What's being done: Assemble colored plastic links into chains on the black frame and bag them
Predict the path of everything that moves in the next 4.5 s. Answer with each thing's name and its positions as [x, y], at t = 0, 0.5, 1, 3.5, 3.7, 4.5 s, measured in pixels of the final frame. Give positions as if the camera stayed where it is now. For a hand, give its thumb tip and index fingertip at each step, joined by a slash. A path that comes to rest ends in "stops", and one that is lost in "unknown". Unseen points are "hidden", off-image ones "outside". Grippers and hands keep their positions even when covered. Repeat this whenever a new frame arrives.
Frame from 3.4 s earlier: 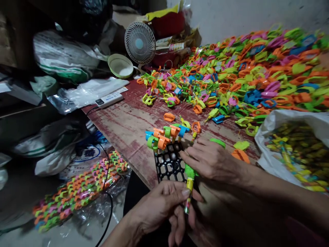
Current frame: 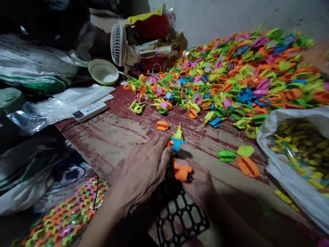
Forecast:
black plastic grid frame: [179, 209] [182, 205] [178, 206] [179, 205] [182, 194] hidden
orange link with candy tube: [181, 170] [175, 152] [172, 147] hidden hidden hidden
left hand: [170, 149]/[173, 135] [174, 147]/[175, 135] [181, 143]/[178, 124] [194, 146]/[188, 141] [190, 150]/[187, 142] [184, 154]/[185, 139]
right hand: [181, 168]/[175, 168] [178, 165]/[171, 165] [175, 160]/[165, 154] [183, 165]/[174, 158] unknown

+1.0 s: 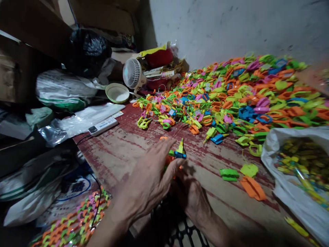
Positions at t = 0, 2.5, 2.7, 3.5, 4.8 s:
black plastic grid frame: [175, 223] [177, 223] [180, 212] hidden [178, 221]
left hand: [178, 159]/[176, 141] [191, 162]/[187, 157] [189, 166]/[187, 158] [182, 170]/[184, 155] [183, 246]/outside
right hand: [174, 175]/[165, 169] [183, 181]/[175, 174] unknown

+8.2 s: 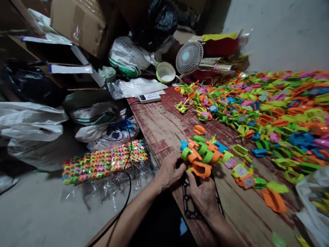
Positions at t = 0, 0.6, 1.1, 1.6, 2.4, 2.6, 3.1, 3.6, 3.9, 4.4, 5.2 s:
black plastic grid frame: [202, 196] [202, 198] [205, 195] [204, 201] [202, 198] [207, 202] [207, 202] [207, 201] [211, 196] [211, 190] [211, 190]
orange link with picture face: [202, 169] [204, 175] [194, 173] [195, 174] [192, 175] [191, 178] [191, 179] [192, 175] [193, 176] [184, 172] [195, 175]
green plastic link: [186, 154] [191, 155] [187, 156] [188, 157] [186, 158] [185, 160] [184, 161] [187, 159] [186, 160] [182, 160] [189, 158]
left hand: [185, 163]/[191, 158] [186, 166]/[190, 167] [179, 171]/[188, 168] [186, 169]/[191, 163] [188, 167]/[190, 168] [189, 168]/[192, 167] [185, 167]/[189, 170] [186, 170]/[192, 164] [186, 168]/[192, 168] [184, 170]/[188, 176] [179, 167]/[182, 158]
right hand: [189, 170]/[189, 166] [190, 175]/[191, 176] [191, 177]/[185, 171] [200, 170]/[194, 165] [205, 174]/[199, 171] [199, 171]/[192, 169] [190, 171]/[187, 175] [204, 184]/[199, 172] [193, 177]/[186, 170] [190, 178]/[183, 173] [191, 178]/[185, 171]

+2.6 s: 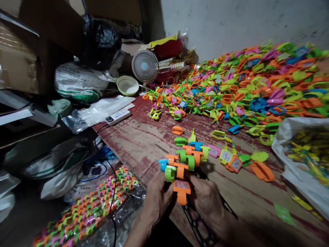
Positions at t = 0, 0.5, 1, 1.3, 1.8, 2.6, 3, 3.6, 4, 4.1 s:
black plastic grid frame: [206, 213] [205, 213] [204, 214] [207, 205] [204, 197] [201, 201] [204, 204] [204, 207] [197, 211] [192, 210]
orange link with picture face: [181, 191] [182, 189] [182, 194] [182, 193] [173, 186] [176, 188] [181, 190] [182, 183] [172, 196] [167, 195]
left hand: [176, 181]/[179, 178] [172, 180]/[178, 182] [174, 185]/[178, 174] [173, 182]/[179, 179] [171, 187]/[177, 191] [162, 189]/[162, 177] [168, 184]/[170, 187] [169, 182]/[171, 185] [169, 182]/[172, 182] [171, 182]/[175, 182]
right hand: [187, 179]/[181, 179] [179, 183]/[178, 188] [195, 195]/[185, 183] [183, 190]/[173, 186] [180, 192]/[172, 189] [180, 193]/[172, 189] [181, 193]/[172, 188] [181, 185]/[178, 187] [193, 197]/[194, 186] [188, 190]/[178, 189]

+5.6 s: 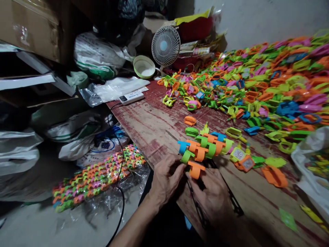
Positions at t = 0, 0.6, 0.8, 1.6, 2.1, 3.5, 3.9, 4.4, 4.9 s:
black plastic grid frame: [213, 192] [215, 186] [217, 185] [212, 183] [212, 183] [214, 185] [214, 189] [223, 191] [223, 191]
orange link with picture face: [196, 169] [199, 180] [203, 180] [251, 187] [286, 192] stops
green plastic link: [187, 156] [186, 160] [189, 160] [184, 178] [195, 189] [203, 179] [210, 175] [237, 181] [237, 181]
small yellow-capped tube: hidden hidden hidden [189, 163] [189, 163] [185, 163] [185, 182] [218, 179] [221, 177]
left hand: [183, 164]/[186, 163] [189, 169]/[185, 171] [193, 169]/[189, 173] [186, 185]/[186, 191] [198, 206]/[201, 205] [185, 169]/[186, 164] [188, 184]/[189, 171] [227, 183]/[216, 173] [232, 181]/[219, 173]
right hand: [190, 175]/[187, 167] [193, 180]/[188, 176] [194, 181]/[190, 174] unknown

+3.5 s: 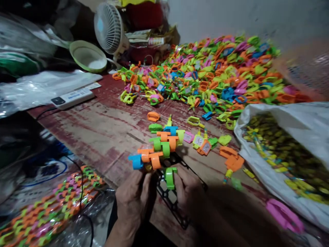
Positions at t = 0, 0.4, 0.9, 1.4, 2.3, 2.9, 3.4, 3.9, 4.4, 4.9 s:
black plastic grid frame: [177, 187] [177, 192] [186, 189] [186, 189] [186, 189] [179, 184] [173, 187] [174, 186] [170, 188] [171, 187]
green plastic link: [171, 178] [176, 173] [202, 168] stops
small yellow-capped tube: [148, 168] [147, 194] [183, 175] [184, 173] [170, 202] [133, 175] [133, 176] [134, 176] stops
lime-yellow link with picture face: hidden hidden hidden hidden [219, 194] [165, 182] [150, 182] [159, 180] [154, 177] [156, 176]
left hand: [149, 175]/[150, 169] [152, 194]/[152, 177] [189, 179]/[182, 167] [193, 176]/[184, 168] [174, 208]/[172, 204] [137, 170]/[145, 162] [138, 170]/[145, 157] [141, 169]/[148, 159] [138, 171]/[147, 166] [137, 171]/[146, 169]
right hand: [176, 173]/[170, 181] [183, 170]/[175, 170] [228, 140]/[217, 139] [203, 125]/[202, 123] [213, 200]/[203, 186] [152, 186]/[150, 183] [144, 189]/[142, 192] [149, 184]/[148, 189] [147, 181]/[146, 185] [145, 180]/[146, 186]

